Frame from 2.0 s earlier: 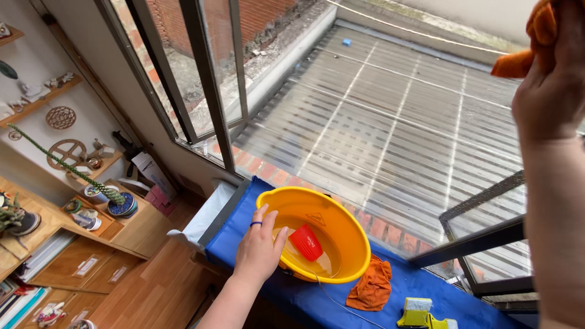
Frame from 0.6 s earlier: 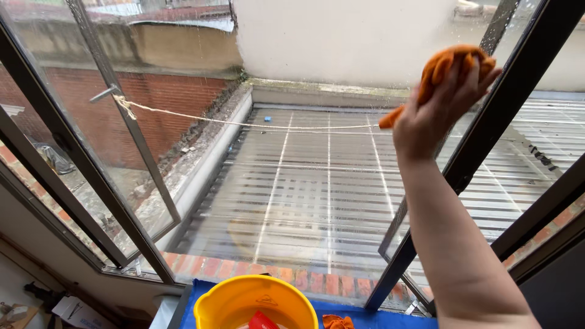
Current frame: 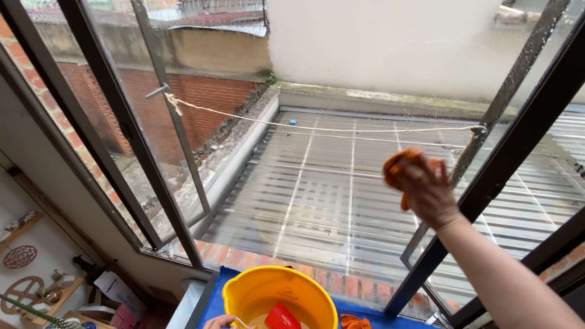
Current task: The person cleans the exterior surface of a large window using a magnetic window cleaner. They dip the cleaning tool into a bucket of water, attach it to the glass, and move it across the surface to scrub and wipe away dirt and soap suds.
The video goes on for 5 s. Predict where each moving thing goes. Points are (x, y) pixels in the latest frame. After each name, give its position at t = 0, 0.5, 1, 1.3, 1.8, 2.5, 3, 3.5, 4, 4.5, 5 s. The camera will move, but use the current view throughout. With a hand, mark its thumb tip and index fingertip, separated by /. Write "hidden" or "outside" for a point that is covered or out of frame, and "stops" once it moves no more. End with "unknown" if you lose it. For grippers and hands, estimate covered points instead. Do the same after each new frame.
small orange wiping cloth: (402, 170) (248, 32) (375, 236) outside outside outside stops
white safety cord: (239, 322) (235, 321) outside outside outside outside outside (297, 320) outside outside outside
left hand: (244, 312)/(238, 303) (243, 324)/(238, 318) outside outside outside outside outside (298, 323)/(295, 327) (343, 319)/outside outside outside
right hand: (401, 178)/(386, 164) (257, 52)/(251, 25) (383, 249)/(367, 238) (421, 328)/(423, 317) outside outside (237, 318)/(243, 321) (299, 317)/(300, 323) outside outside outside

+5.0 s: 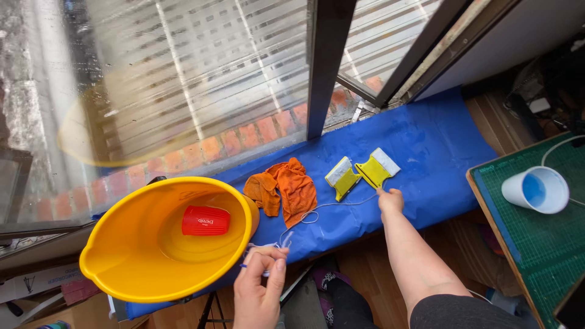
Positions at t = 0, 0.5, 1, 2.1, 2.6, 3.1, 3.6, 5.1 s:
yellow magnetic cleaner half with tether: (377, 168) (377, 170) (378, 161) (434, 153) (399, 125) (436, 138) (517, 155) outside
yellow magnetic cleaner half with blue handle: (343, 178) (343, 178) (343, 178) (346, 178) (350, 168) (365, 183) (385, 218) (271, 67)
white safety cord: (290, 235) (277, 238) (276, 249) (294, 247) (297, 241) (319, 241) (398, 256) (339, 156)
left hand: (281, 262)/(277, 272) (299, 252)/(292, 255) (311, 247)/(306, 248) (348, 191)/(333, 190) (354, 176)/(342, 171) (357, 189)/(350, 178) (359, 231)/(365, 196) (311, 49)/(263, 78)
right hand: (378, 187)/(389, 189) (370, 170)/(380, 178) (371, 162)/(376, 160) (433, 161)/(430, 148) (399, 137)/(396, 128) (441, 123)/(421, 120) (546, 123)/(460, 104) outside

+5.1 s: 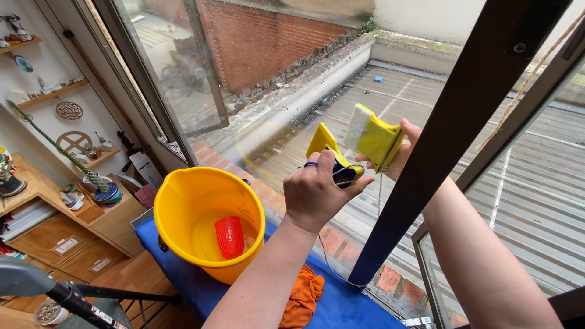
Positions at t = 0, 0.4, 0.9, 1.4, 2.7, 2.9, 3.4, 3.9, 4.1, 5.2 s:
yellow magnetic cleaner half with tether: (374, 137) (352, 131) (345, 130) (345, 131) (345, 131) (345, 131) (347, 124) (353, 119) (390, 29) (354, 51)
yellow magnetic cleaner half with blue handle: (333, 155) (337, 145) (334, 143) (336, 146) (299, 165) (299, 165) (308, 143) (316, 136) (344, 62) (334, 77)
white safety cord: (324, 256) (327, 250) (322, 240) (320, 249) (244, 311) (216, 313) (213, 274) (242, 273) (234, 270) (281, 235)
left hand: (372, 178)/(331, 165) (379, 163)/(336, 155) (375, 162)/(338, 150) (356, 172)/(329, 154) (208, 284)/(207, 293) (207, 263)/(205, 274) (236, 226)/(235, 236) (265, 218)/(263, 229) (272, 210)/(270, 221) (282, 217)/(279, 226)
right hand: (407, 121)/(368, 131) (382, 126)/(344, 142) (388, 133)/(346, 149) (374, 160)/(353, 168) outside/(305, 318) (321, 294)/(326, 279) (318, 182)/(312, 167) (323, 159)/(317, 158) (340, 106)/(344, 98) (330, 105)/(319, 102)

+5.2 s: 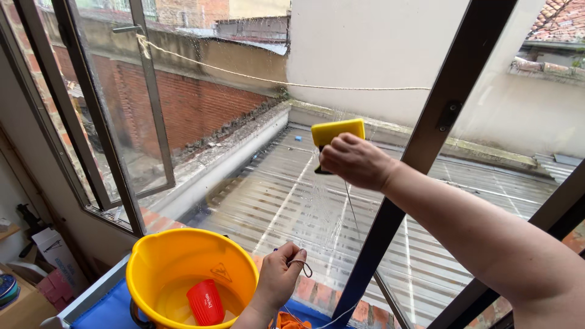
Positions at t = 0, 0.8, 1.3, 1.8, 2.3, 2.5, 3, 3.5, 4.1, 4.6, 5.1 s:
yellow magnetic cleaner half with tether: (338, 125) (377, 86) (372, 100) (374, 98) (377, 97) (367, 104) (373, 57) stops
yellow magnetic cleaner half with blue handle: (337, 143) (368, 108) (363, 124) (352, 139) (365, 118) (359, 125) (358, 79) stops
white safety cord: (303, 270) (298, 271) outside outside outside (204, 304) (233, 189) (208, 204) (178, 291) outside outside
left hand: (303, 253)/(299, 263) (296, 254)/(291, 264) (250, 283)/(250, 289) outside (198, 284)/(205, 296) (221, 238)/(227, 250) (241, 145)/(245, 160) (234, 138)/(223, 158) (133, 208)/(130, 190) outside outside
right hand: (332, 161)/(325, 159) (338, 124)/(352, 119) (356, 148)/(365, 141) (363, 144)/(373, 142) (349, 137)/(371, 135) (342, 143)/(361, 142) outside (319, 126)/(314, 140) (349, 278)/(342, 292) outside (405, 311)/(399, 314)

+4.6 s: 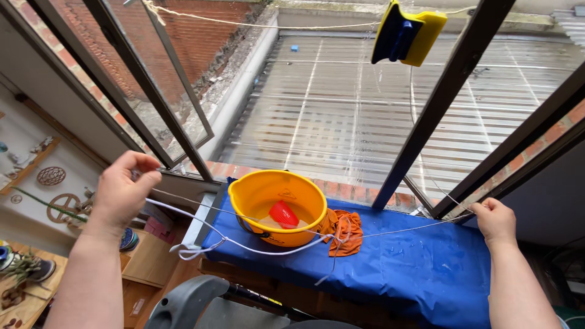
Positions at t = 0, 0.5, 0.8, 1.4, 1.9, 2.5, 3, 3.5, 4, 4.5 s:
white safety cord: (265, 249) (231, 243) (257, 245) (321, 250) (306, 244) (361, 213) (351, 207) (329, 205) (271, 231) (260, 264)
left hand: (156, 174)/(157, 166) (126, 147)/(124, 143) (257, 185)/(255, 177) (309, 214)/(312, 195) (329, 178)/(331, 178) (287, 87)/(300, 93) (202, 60)/(219, 64) (122, 66)/(152, 65) (189, 98)/(207, 108) (237, 153)/(244, 152)
right hand: (469, 208)/(480, 219) (438, 197)/(433, 200) (383, 171)/(379, 172) (421, 174)/(419, 174) (360, 218)/(365, 206) (406, 275)/(407, 287) (500, 316)/(484, 328) outside/(506, 328) (441, 228)/(420, 237) (293, 245)/(289, 239)

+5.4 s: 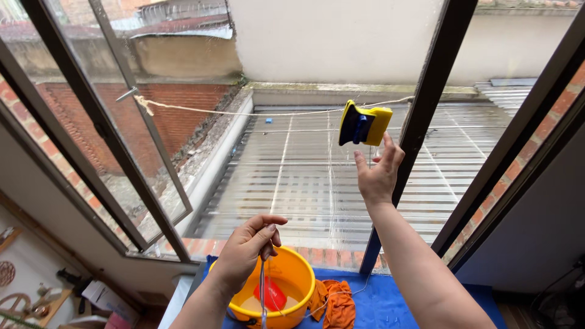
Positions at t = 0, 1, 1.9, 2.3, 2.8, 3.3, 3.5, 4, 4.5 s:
yellow magnetic cleaner half with tether: (373, 111) (379, 86) outside outside outside outside outside outside outside
yellow magnetic cleaner half with blue handle: (365, 125) (368, 105) outside (397, 27) outside outside outside outside outside
white safety cord: (263, 288) (379, 173) (314, 159) (326, 158) (324, 124) (310, 46) (322, 26) outside outside
left hand: (273, 228)/(286, 224) (312, 176)/(319, 178) (324, 123)/(328, 128) (334, 123)/(334, 128) (338, 81)/(338, 87) outside outside outside outside
right hand: (356, 156)/(384, 134) (353, 116)/(367, 103) outside (386, 27)/(401, 17) outside outside outside outside outside

